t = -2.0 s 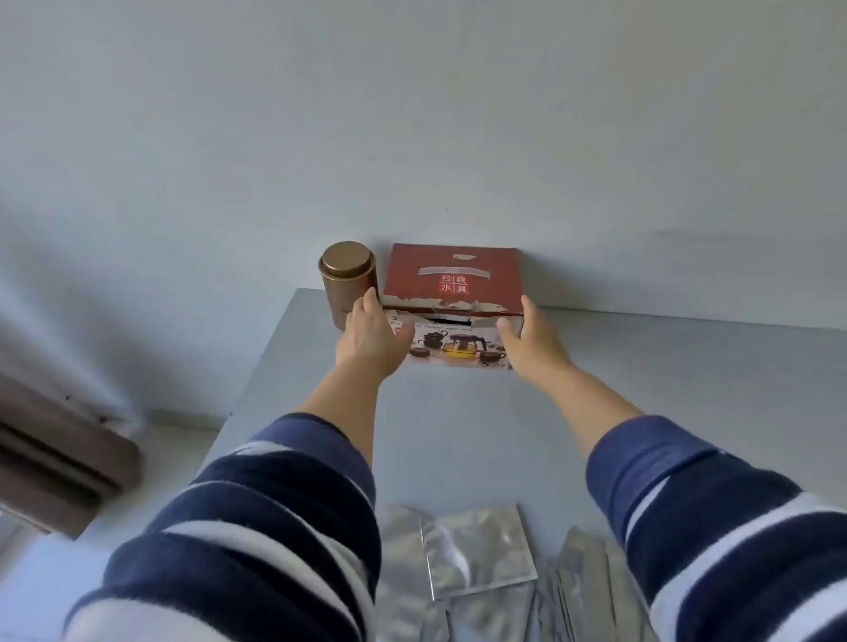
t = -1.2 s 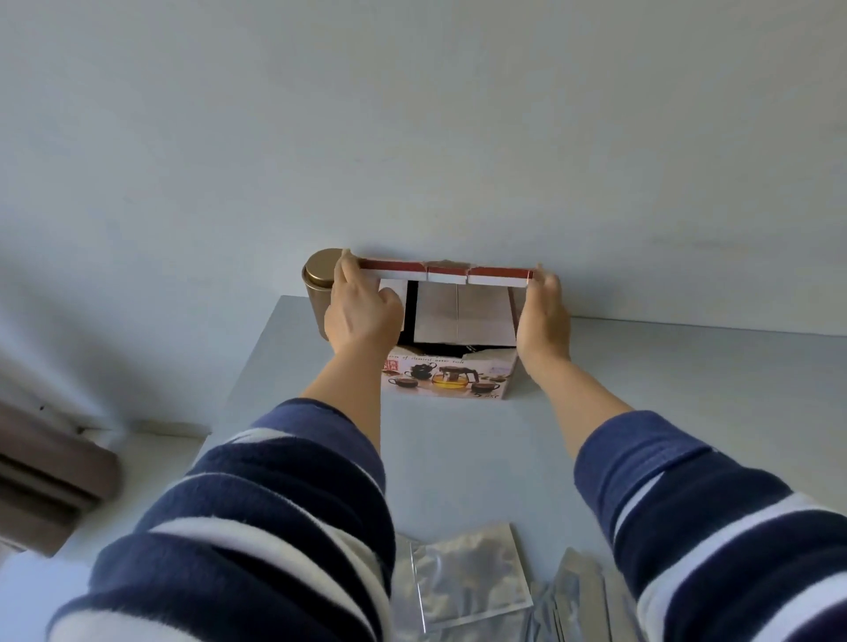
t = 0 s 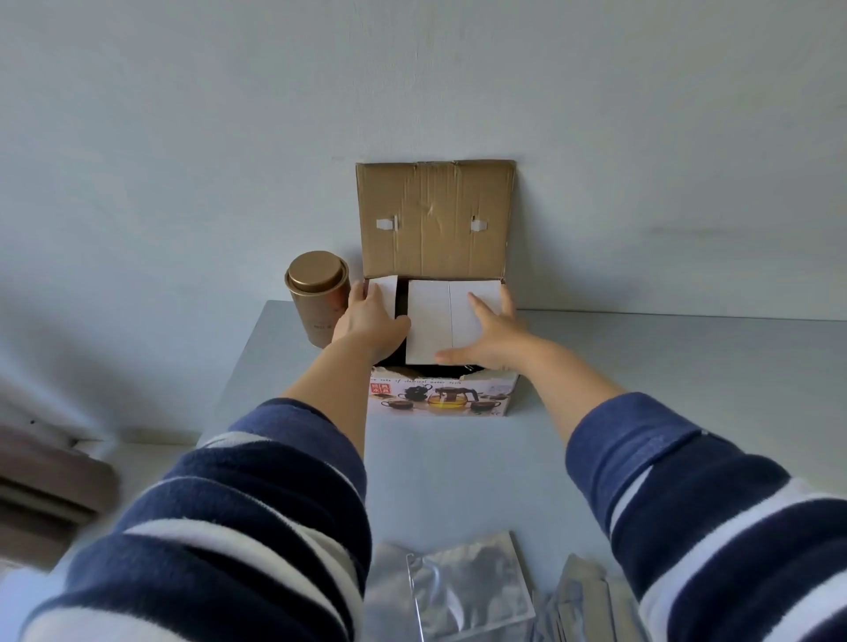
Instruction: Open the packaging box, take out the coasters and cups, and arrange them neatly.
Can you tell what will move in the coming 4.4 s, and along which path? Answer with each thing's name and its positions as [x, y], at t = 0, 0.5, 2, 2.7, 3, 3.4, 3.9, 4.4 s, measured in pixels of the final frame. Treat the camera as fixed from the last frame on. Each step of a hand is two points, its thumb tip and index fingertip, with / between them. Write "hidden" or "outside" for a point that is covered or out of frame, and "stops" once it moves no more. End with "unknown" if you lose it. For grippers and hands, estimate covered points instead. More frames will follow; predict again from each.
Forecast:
round wooden coaster: hidden hidden [468, 306] [462, 305] [462, 305] [463, 305] [527, 272] [723, 326]
round wooden coaster: hidden hidden [469, 322] [462, 317] [462, 316] [463, 316] [523, 282] [708, 336]
round wooden coaster: hidden hidden hidden [404, 369] [404, 368] [406, 368] [426, 303] [677, 314]
round wooden coaster: hidden hidden hidden [405, 376] [405, 375] [406, 376] [419, 312] [647, 324]
left hand: [398, 317]/[373, 282] [364, 334]/[371, 322] [393, 356]/[398, 345] [395, 354]/[413, 347] [388, 352]/[403, 346] [386, 353]/[411, 343] [425, 291]/[434, 263] [630, 334]/[636, 321]
right hand: [434, 362]/[470, 294] [462, 364]/[482, 317] [497, 306]/[489, 296] [447, 338]/[463, 290] [447, 336]/[464, 299] [447, 331]/[465, 297] [504, 297]/[523, 259] [697, 343]/[702, 315]

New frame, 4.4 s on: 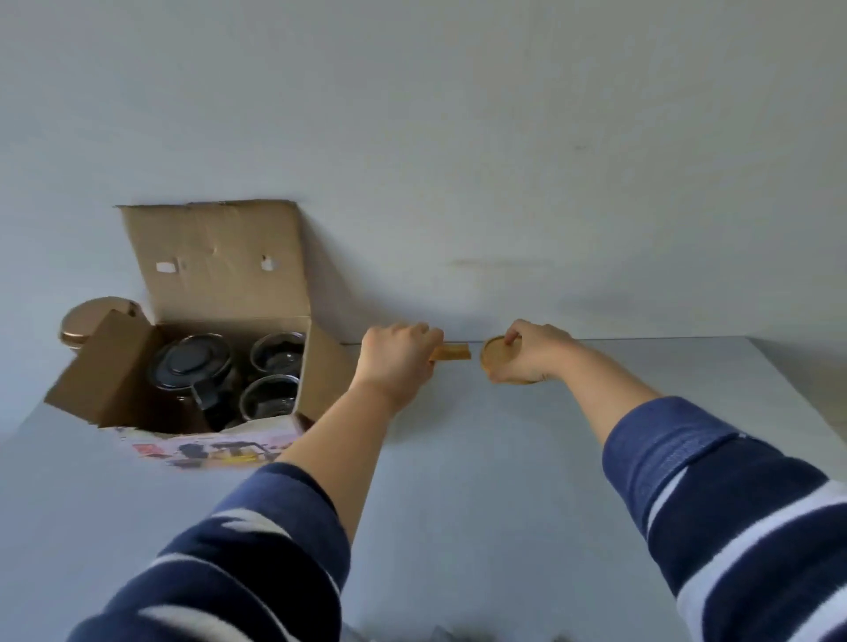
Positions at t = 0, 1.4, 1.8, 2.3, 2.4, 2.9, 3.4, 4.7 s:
round wooden coaster: [504, 356] [527, 353] [552, 393] [553, 422] stops
round wooden coaster: [506, 365] [524, 360] stops
round wooden coaster: [447, 348] [464, 354] [472, 398] [472, 424] [472, 426] [466, 421] stops
glass cup with black handle: [271, 398] [271, 398] [271, 398] [271, 398] [271, 398] [268, 399] [264, 399] [252, 387]
glass cup with black handle: [281, 355] [281, 355] [281, 355] [281, 355] [281, 355] [276, 355] [271, 356] [298, 315]
left hand: [421, 369]/[426, 355] [483, 375]/[438, 342] [493, 423]/[440, 380] [493, 444]/[435, 395] [497, 444]/[433, 392] [315, 357]/[294, 337] [274, 408]/[233, 391] [270, 397]/[241, 385]
right hand: [485, 374]/[503, 343] [507, 370]/[524, 342] [530, 411]/[547, 382] [533, 446]/[572, 398] [530, 449]/[575, 392] [433, 387]/[442, 351] [267, 354]/[282, 327] [269, 331]/[319, 283]

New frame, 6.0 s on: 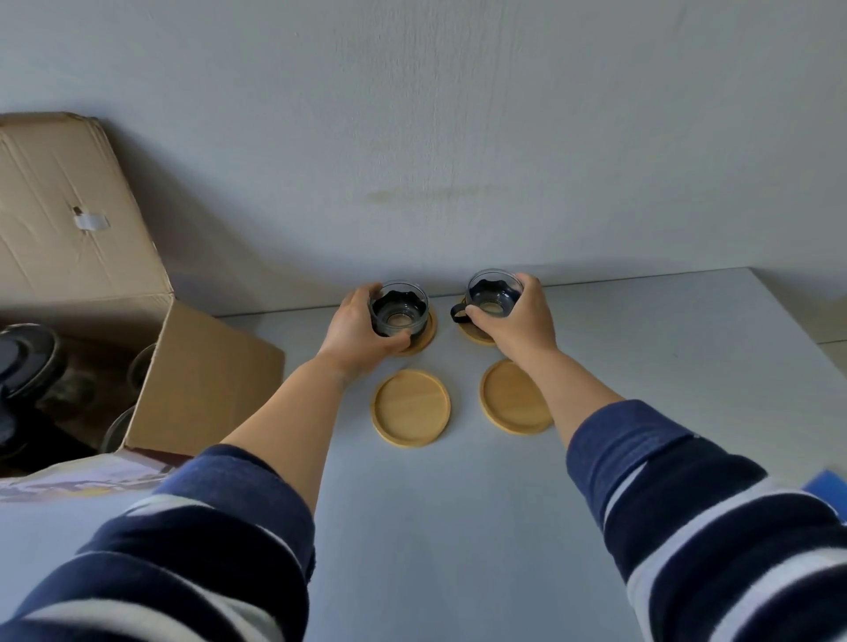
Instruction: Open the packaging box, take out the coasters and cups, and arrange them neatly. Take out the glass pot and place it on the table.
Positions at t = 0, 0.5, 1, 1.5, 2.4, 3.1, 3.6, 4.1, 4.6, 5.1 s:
glass cup with black handle: [119, 430] [119, 430] [119, 430] [148, 423] [155, 426] [95, 321] [389, 372] [420, 398] stops
glass cup with black handle: [143, 368] [143, 368] [143, 368] [149, 374] [117, 334] [243, 256] [494, 327] [521, 381] [519, 388] [521, 389]
left hand: [406, 332]/[378, 283] [316, 296]/[309, 255] [83, 430]/[97, 377] [110, 441]/[109, 420] [115, 427]/[117, 418] [102, 362]/[87, 275] [393, 413]/[384, 340] [426, 428]/[416, 352] [397, 404]/[373, 323] outside
right hand: [468, 307]/[513, 274] [429, 295]/[463, 231] [99, 340]/[89, 318] [120, 371]/[166, 343] [95, 371]/[121, 291] [193, 289]/[275, 212] [460, 346]/[521, 304] [493, 388]/[548, 360] [493, 368]/[547, 319] [147, 401]/[162, 374]

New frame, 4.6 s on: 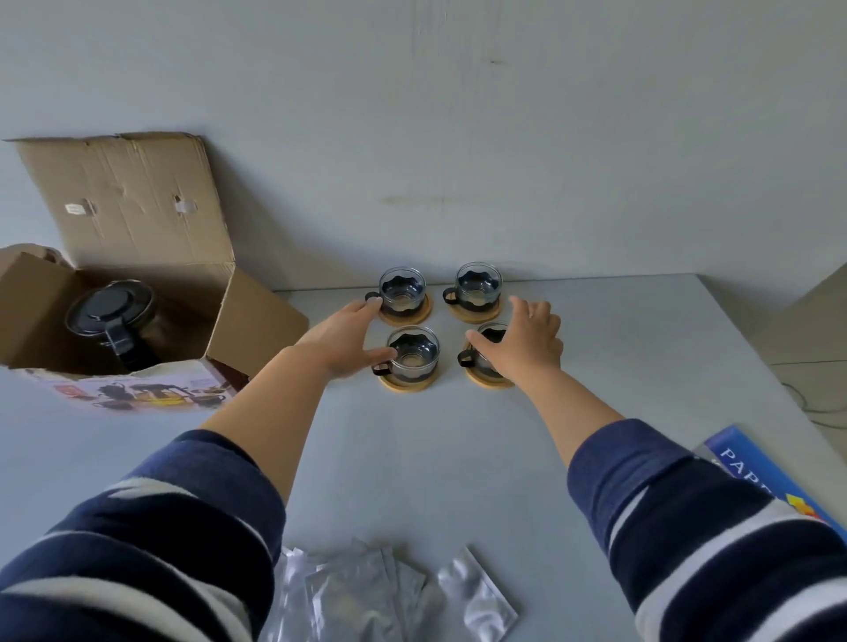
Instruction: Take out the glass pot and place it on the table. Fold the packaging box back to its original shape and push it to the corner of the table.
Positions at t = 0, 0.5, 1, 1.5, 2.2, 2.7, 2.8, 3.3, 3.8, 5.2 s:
red cardboard tea set box: [143, 318] [143, 318] [143, 318] [143, 318] [143, 318] [143, 318] [143, 318] [145, 324] [111, 338] [139, 327]
glass teapot with black lid: [115, 320] [115, 320] [107, 323] [122, 314] [269, 254] [318, 308] stops
left hand: [397, 349]/[382, 292] [121, 330]/[103, 290] [89, 380]/[43, 338] [84, 388]/[69, 353] [78, 392]/[64, 359] [80, 368]/[72, 355] [78, 369]/[72, 358] outside outside [45, 360]/[46, 328]
right hand: [470, 329]/[515, 297] [229, 323]/[236, 311] [98, 344]/[139, 350] [143, 330]/[166, 333] [271, 256]/[306, 266] [319, 323]/[345, 332] [320, 319]/[345, 330] [246, 354]/[277, 364] [216, 381]/[215, 379] [153, 266]/[183, 253]

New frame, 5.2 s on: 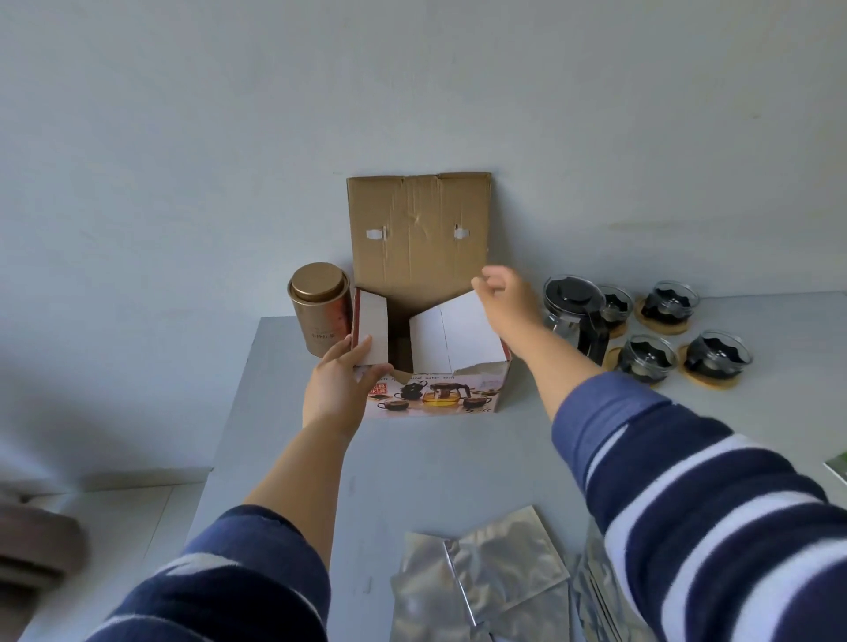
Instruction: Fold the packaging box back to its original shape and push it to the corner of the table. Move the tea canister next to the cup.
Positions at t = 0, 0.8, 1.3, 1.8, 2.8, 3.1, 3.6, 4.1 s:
red cardboard tea set box: [427, 334] [433, 330] [428, 326] [429, 323] [432, 315] stops
gold tea canister: [322, 307] [322, 307] [322, 307] [322, 307] [313, 309] [324, 306] [297, 293] [655, 270]
left hand: [384, 360]/[365, 333] [394, 344]/[357, 321] [377, 332]/[374, 325] [368, 329]/[366, 304] [318, 459]/[277, 404] [317, 459]/[279, 404] [321, 456]/[290, 410] [591, 437]/[571, 414]
right hand: [475, 278]/[481, 269] [491, 311]/[500, 269] [500, 322]/[487, 304] [483, 336]/[481, 314] [292, 318]/[340, 269] [290, 311]/[356, 286] [263, 297]/[329, 268] [629, 263]/[686, 240]

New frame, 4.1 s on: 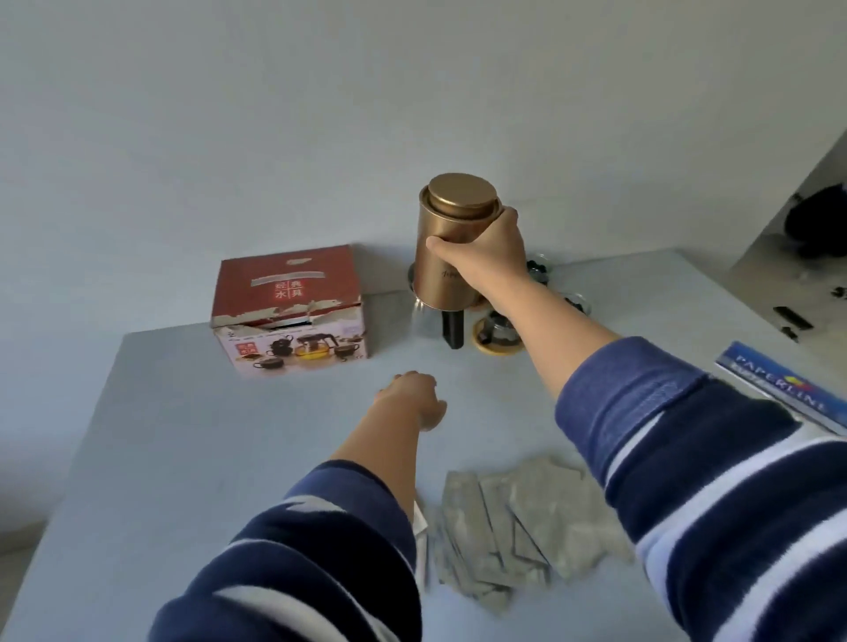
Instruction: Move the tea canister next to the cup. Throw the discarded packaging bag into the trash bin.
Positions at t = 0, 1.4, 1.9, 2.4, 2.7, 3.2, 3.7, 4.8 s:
gold tea canister: [454, 241] [583, 252] stops
bunch of silver foil bags: [516, 527] [516, 527] [516, 527] [483, 542] [453, 557] [434, 567] [396, 592] outside
left hand: [440, 398]/[429, 382] [574, 381]/[550, 357] [556, 379]/[542, 359] [411, 510]/[378, 482] [394, 546]/[352, 523] [389, 551]/[369, 554] [382, 598]/[329, 575] outside
right hand: [426, 237]/[482, 213] [575, 254]/[605, 237] [591, 340]/[605, 312] [556, 508]/[598, 463] [510, 540]/[549, 474] [450, 567]/[499, 510] [402, 583]/[430, 540] outside

